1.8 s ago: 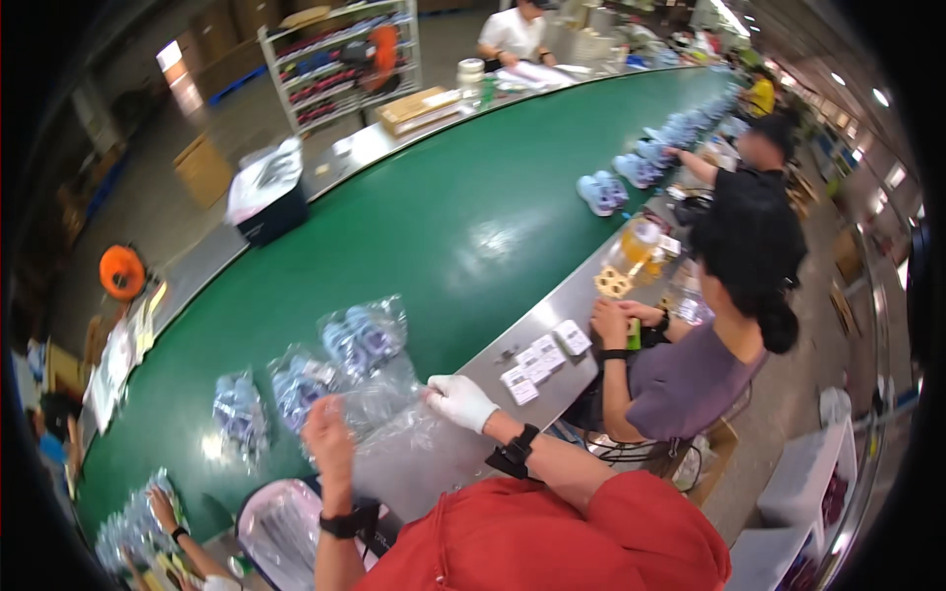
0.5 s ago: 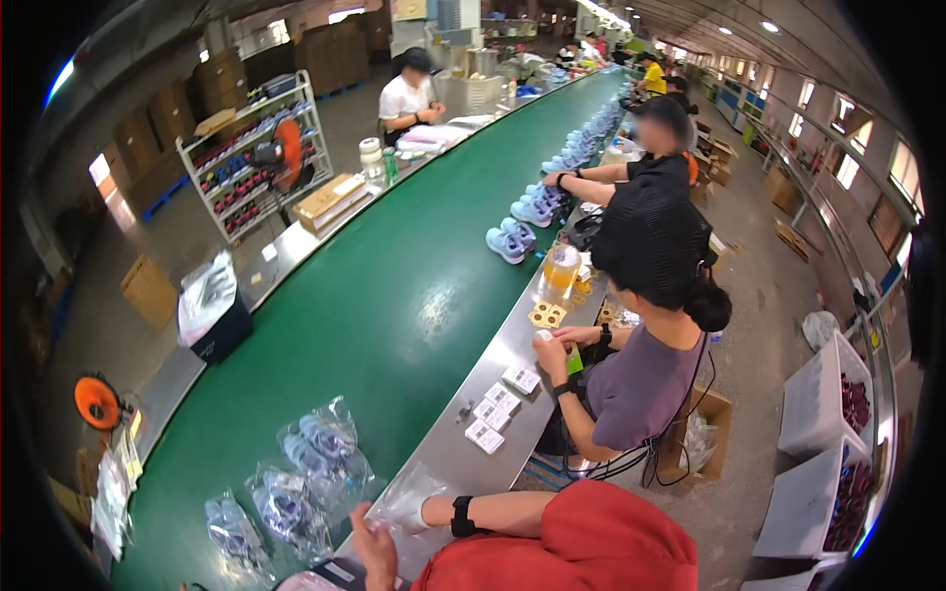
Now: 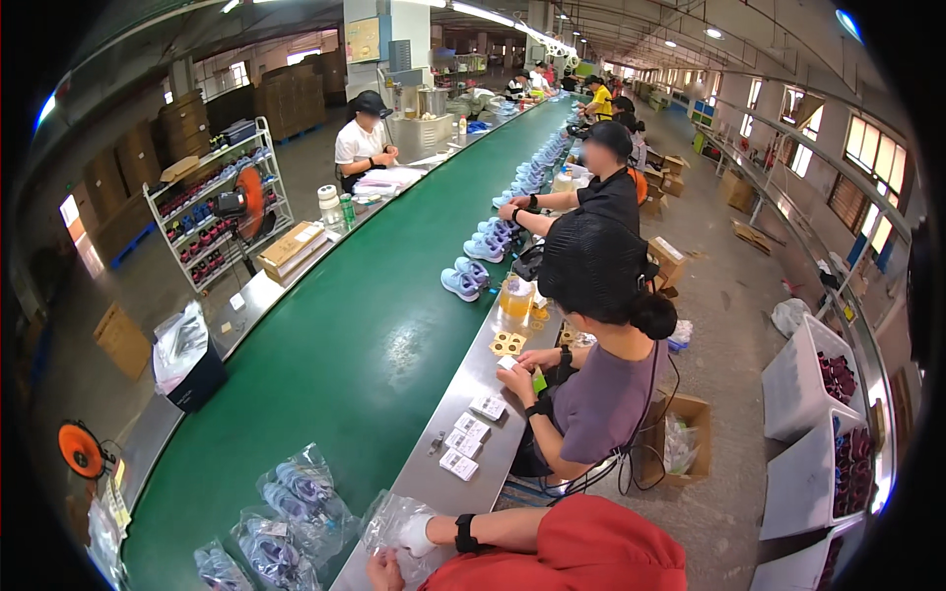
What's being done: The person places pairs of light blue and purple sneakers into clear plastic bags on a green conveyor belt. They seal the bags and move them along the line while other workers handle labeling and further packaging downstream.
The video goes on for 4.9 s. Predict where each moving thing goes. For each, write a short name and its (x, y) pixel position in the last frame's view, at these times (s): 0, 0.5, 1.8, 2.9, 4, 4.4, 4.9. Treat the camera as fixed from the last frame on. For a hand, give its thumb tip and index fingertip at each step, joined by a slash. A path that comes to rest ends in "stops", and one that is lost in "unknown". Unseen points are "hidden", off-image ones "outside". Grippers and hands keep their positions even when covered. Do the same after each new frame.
clear plastic bag: (399, 532) (409, 544) (411, 549) (415, 550) (414, 548) (416, 541) (420, 531)
left hand: (387, 553)/(388, 551) (420, 581)/(413, 575) (411, 576)/(419, 580) (413, 575)/(422, 578) (416, 574)/(423, 577) (420, 567)/(427, 570) (419, 559)/(425, 558)
right hand: (413, 552)/(406, 548) (449, 512)/(453, 512) (450, 503)/(460, 515) (451, 501)/(462, 514) (451, 500)/(463, 513) (456, 494)/(468, 504) (454, 492)/(465, 500)

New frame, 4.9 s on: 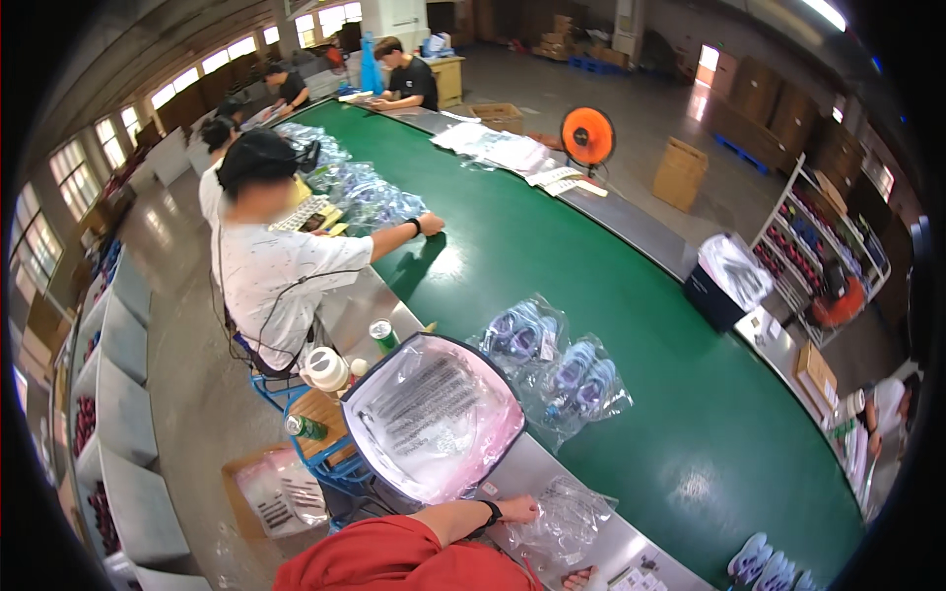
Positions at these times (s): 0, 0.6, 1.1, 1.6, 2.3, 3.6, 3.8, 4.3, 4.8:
light blue and purple sneaker pair: (751, 560) (751, 560) (751, 560) (751, 560) (751, 560) (751, 560) (751, 560) (705, 525) (665, 499)
clear plastic bag: (562, 525) (566, 519) (549, 530) (524, 493) (567, 498) (552, 464) (554, 467) (560, 473) (576, 464)
left hand: (532, 515)/(529, 519) (534, 516)/(530, 520) (532, 517)/(523, 522) (524, 497)/(517, 502) (628, 540)/(626, 536) (625, 461)/(630, 454) (626, 461)/(631, 455) (637, 451)/(640, 445) (667, 439)/(665, 441)
right hand: (596, 568)/(582, 574) (600, 554)/(584, 560) (593, 568)/(581, 575) (582, 560)/(564, 566) (596, 518)/(597, 507) (684, 517)/(695, 517) (688, 525)/(705, 526) (680, 538)/(692, 540) (695, 537)/(679, 522)

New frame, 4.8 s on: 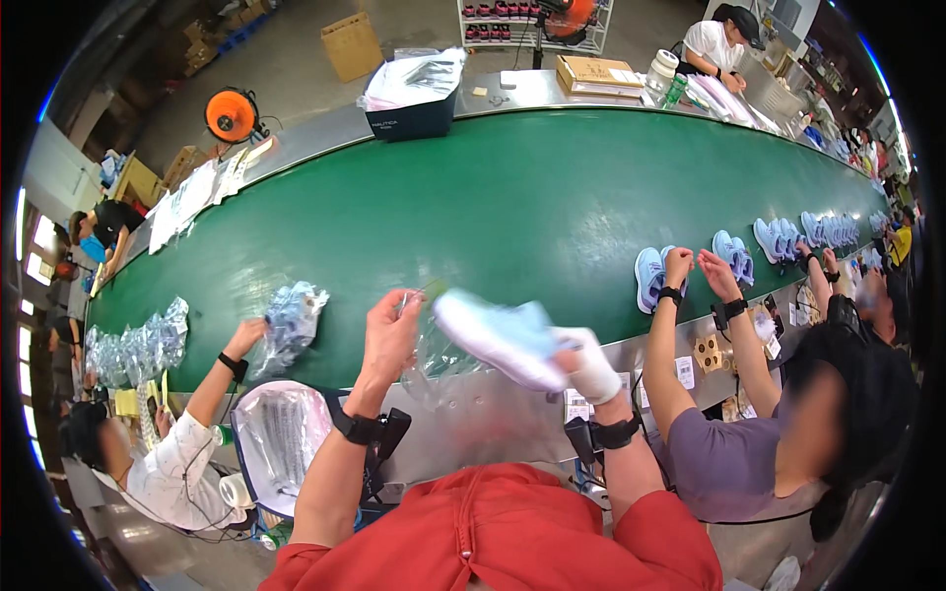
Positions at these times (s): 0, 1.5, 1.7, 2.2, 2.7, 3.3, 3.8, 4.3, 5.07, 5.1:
light blue and purple sneaker pair: (500, 337) (371, 277) stops
clear plastic bag: (443, 355) (357, 295) stops
clear plastic bag: hidden hidden hidden (311, 436) (310, 436) (296, 450) (280, 462) (327, 399) (484, 372) (481, 370)
left hand: (420, 302)/(424, 302) (299, 437)/(287, 428) (340, 451)/(335, 450) (348, 440)/(351, 441) (329, 455)/(334, 451) (317, 466)/(326, 458) (262, 475)/(266, 475) (332, 384)/(348, 375) (498, 442)/(507, 435) (482, 425)/(490, 417)
right hand: (551, 359)/(532, 348) (374, 396)/(378, 390) (409, 432)/(414, 427) (425, 434)/(428, 430) (363, 447)/(360, 441) (332, 491)/(323, 482) (333, 478)/(327, 469) (369, 406)/(373, 403) (478, 392)/(477, 379) (473, 388)/(472, 375)

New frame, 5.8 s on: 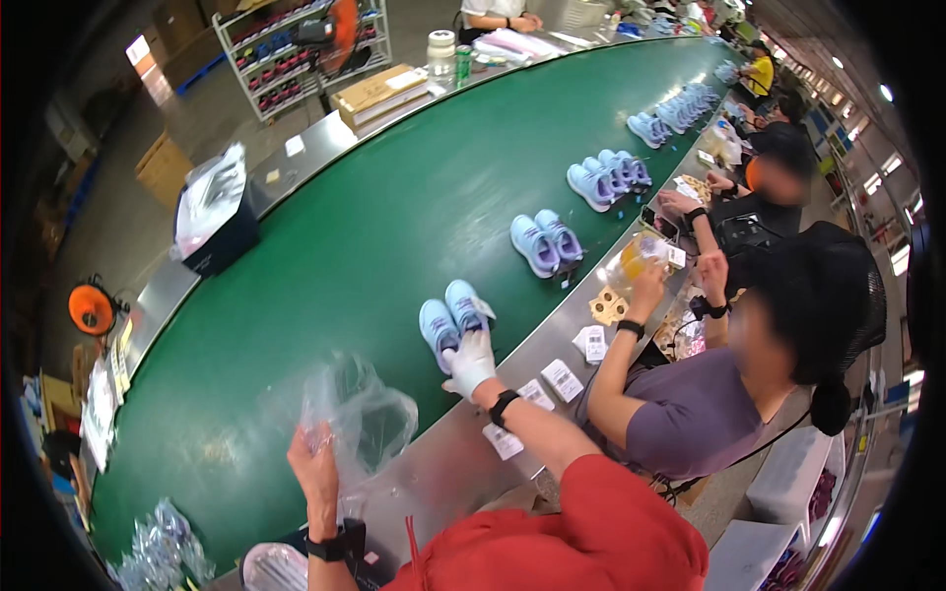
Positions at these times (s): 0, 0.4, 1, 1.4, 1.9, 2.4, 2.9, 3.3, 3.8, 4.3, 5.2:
light blue and purple sneaker pair: (455, 322) (404, 368) (379, 506) (395, 542) (287, 436) (284, 530) stops
clear plastic bag: (359, 418) (334, 430) (347, 445) (416, 462) (289, 432) (311, 450) (274, 476) stops
clear plastic bag: hidden hidden hidden hidden hidden hidden hidden (387, 466) (368, 482) (355, 501) (359, 532)
left hand: (322, 427)/(316, 417) (305, 431)/(307, 428) (358, 438)/(360, 436) (409, 507)/(408, 496) (323, 492)/(318, 486) (315, 462)/(317, 445) (311, 477)/(309, 467) (378, 535)/(380, 530) (348, 509)/(346, 501) (311, 495)/(309, 490) (325, 506)/(328, 504)
right hand: (449, 377)/(458, 354) (448, 357)/(432, 364) (399, 513)/(400, 499) (420, 527)/(407, 508) (305, 468)/(302, 456) (343, 498)/(354, 494) (361, 492)/(353, 474) (388, 484)/(384, 470) (377, 480)/(381, 469) (373, 516)/(374, 508) (377, 534)/(382, 527)

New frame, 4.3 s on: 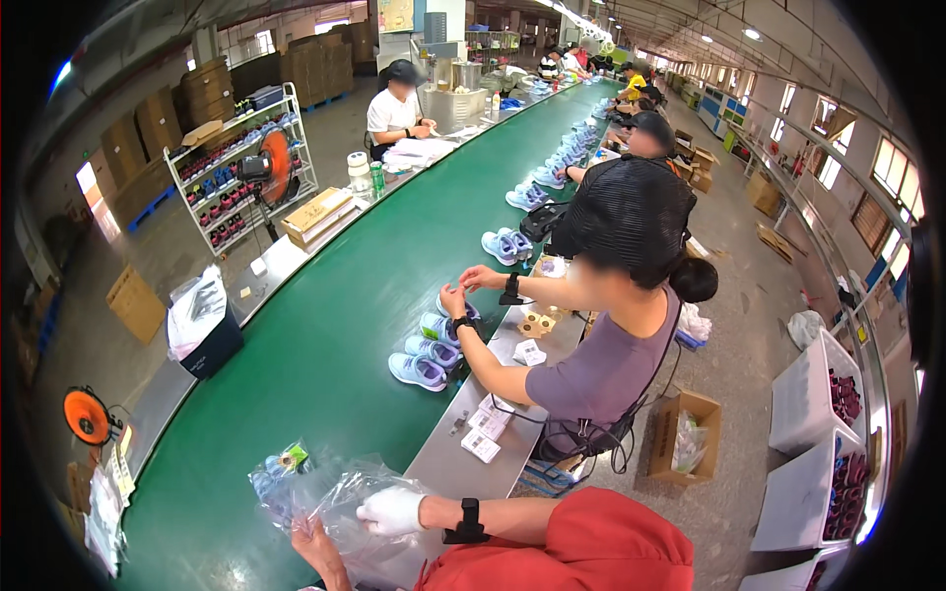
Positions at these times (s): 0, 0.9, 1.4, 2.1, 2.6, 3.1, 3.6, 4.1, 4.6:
light blue and purple sneaker pair: (424, 363) (424, 363) (424, 363) (402, 379) (368, 367) (348, 456) (352, 490) (284, 474) (267, 496)
clear plastic bag: (355, 510) (360, 521) (345, 529) (347, 514) (354, 489) (355, 450) (350, 481) (283, 486) (276, 501)
left hand: (318, 517)/(316, 514) (331, 523)/(334, 522) (291, 533)/(291, 527) (295, 515)/(295, 512) (299, 483)/(298, 482) (384, 457)/(380, 448) (403, 510)/(398, 505) (290, 516)/(291, 518) (321, 484)/(320, 479)
right hand: (373, 525)/(374, 521) (374, 520)/(378, 518) (382, 470)/(381, 478) (421, 417)/(419, 395) (397, 362)/(393, 378) (400, 501)/(393, 493) (372, 512)/(362, 506) (315, 519)/(310, 512) (364, 473)/(379, 476)

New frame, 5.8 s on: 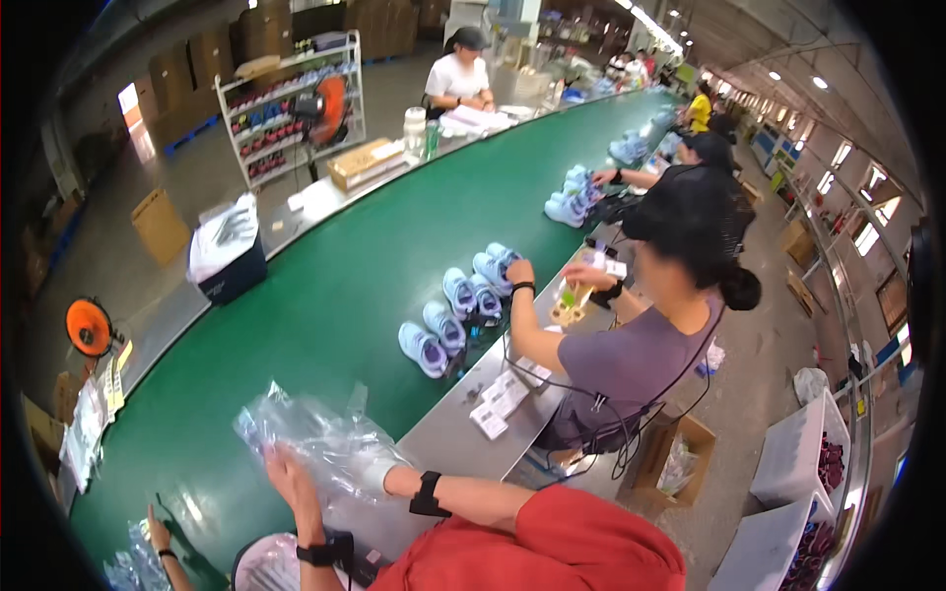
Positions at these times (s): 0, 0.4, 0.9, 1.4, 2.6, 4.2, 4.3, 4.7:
light blue and purple sneaker pair: (433, 340) (433, 340) (425, 347) (404, 335) (386, 427) (343, 455) (346, 435) (274, 405)
clear plastic bag: (343, 451) (343, 454) (372, 416) (356, 418) (348, 431) (352, 476) (341, 456) (294, 422)
left hand: (284, 449)/(285, 445) (293, 433)/(300, 429) (313, 393)/(319, 403) (302, 400)/(308, 409) (342, 402)/(341, 406) (401, 499)/(403, 490) (368, 505)/(368, 491) (354, 464)/(348, 464)
right hand: (351, 482)/(351, 476) (362, 460)/(359, 457) (431, 392)/(434, 371) (435, 328)/(425, 341) (395, 478)/(398, 474) (357, 458)/(343, 453) (359, 457)/(354, 451) (283, 438)/(283, 421)

